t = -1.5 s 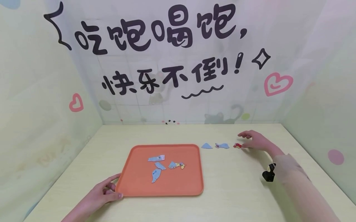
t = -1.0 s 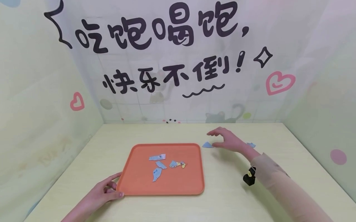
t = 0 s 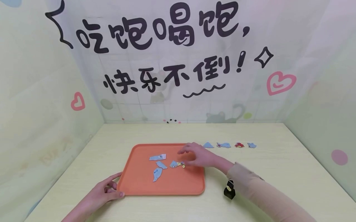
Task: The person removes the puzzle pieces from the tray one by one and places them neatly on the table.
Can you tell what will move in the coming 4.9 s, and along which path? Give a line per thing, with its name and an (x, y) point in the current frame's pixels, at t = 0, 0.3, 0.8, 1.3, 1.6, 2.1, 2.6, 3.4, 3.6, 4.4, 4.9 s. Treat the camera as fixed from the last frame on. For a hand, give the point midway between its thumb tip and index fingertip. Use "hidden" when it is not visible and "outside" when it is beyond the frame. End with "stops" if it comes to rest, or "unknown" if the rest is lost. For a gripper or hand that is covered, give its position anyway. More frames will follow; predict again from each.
blue and yellow puzzle piece: (178, 165) (178, 165) (178, 166) (178, 166) (182, 164) (200, 156) (212, 154) (211, 163) stops
right hand: (175, 158) (175, 163) (174, 167) (175, 167) (180, 165) (197, 156) (209, 155) (209, 164) stops

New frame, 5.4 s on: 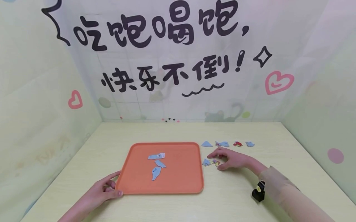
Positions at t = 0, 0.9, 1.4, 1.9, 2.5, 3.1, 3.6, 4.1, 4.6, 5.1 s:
long blue puzzle piece with pink end: (156, 156) (156, 156) (156, 156) (156, 156) (157, 157) (157, 158) (158, 159) (163, 156) (173, 151) (191, 149)
right hand: (207, 162) (195, 148) (171, 142) (156, 147) (155, 156) (154, 159) (156, 158) (161, 155) (172, 150) (190, 150)

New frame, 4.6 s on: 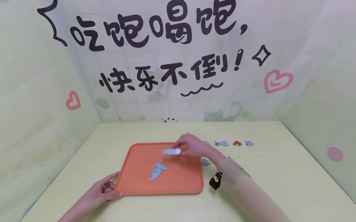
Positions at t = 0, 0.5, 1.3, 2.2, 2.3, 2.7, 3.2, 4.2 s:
long blue puzzle piece with pink end: (172, 151) (190, 149) (219, 153) (232, 160) stops
right hand: (171, 151) (188, 150) (217, 154) (229, 159) stops

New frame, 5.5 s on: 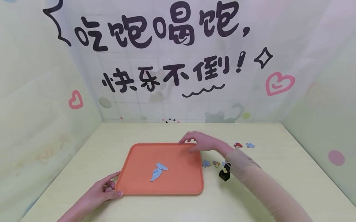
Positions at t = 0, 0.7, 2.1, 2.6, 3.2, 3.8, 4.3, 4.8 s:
narrow plain blue puzzle piece: (162, 166) (161, 166) (175, 155) (200, 153) (227, 152) (244, 157) (247, 161) (247, 162)
right hand: (177, 147) (154, 166) (167, 156) (192, 153) (218, 153) (237, 157) (238, 161) (239, 161)

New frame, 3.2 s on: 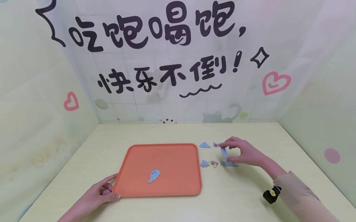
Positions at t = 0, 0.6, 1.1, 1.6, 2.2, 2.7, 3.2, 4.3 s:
narrow plain blue puzzle piece: (224, 152) (242, 157) (244, 160) stops
right hand: (216, 153) (234, 156) (236, 160) (236, 161) (236, 161) (232, 157) (215, 148) (158, 147)

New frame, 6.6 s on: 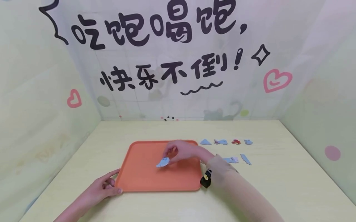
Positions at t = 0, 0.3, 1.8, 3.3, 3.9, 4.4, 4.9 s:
curved pointed blue puzzle piece: (164, 163) (169, 156) (219, 142) (258, 157) stops
right hand: (160, 160) (166, 155) (214, 142) (254, 155) stops

